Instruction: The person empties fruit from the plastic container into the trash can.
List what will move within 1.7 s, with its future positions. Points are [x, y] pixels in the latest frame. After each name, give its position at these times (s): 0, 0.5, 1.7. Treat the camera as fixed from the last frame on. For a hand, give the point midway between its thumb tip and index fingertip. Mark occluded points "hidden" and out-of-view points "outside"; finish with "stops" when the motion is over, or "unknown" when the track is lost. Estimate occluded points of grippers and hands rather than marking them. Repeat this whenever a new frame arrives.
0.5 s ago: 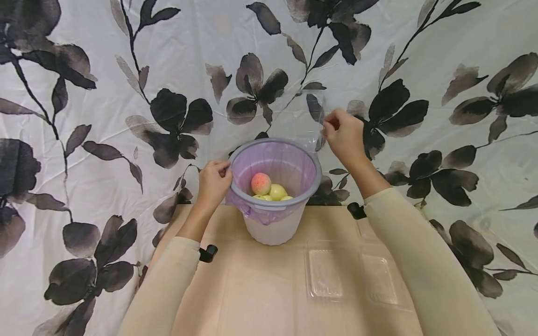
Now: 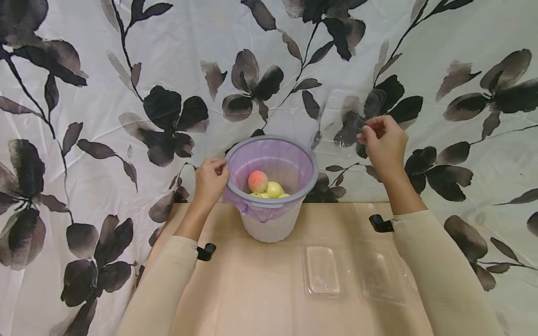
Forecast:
clear plastic clamshell container: [343, 123] [355, 156] [327, 202]
right hand: [372, 125] [391, 158] [352, 203]

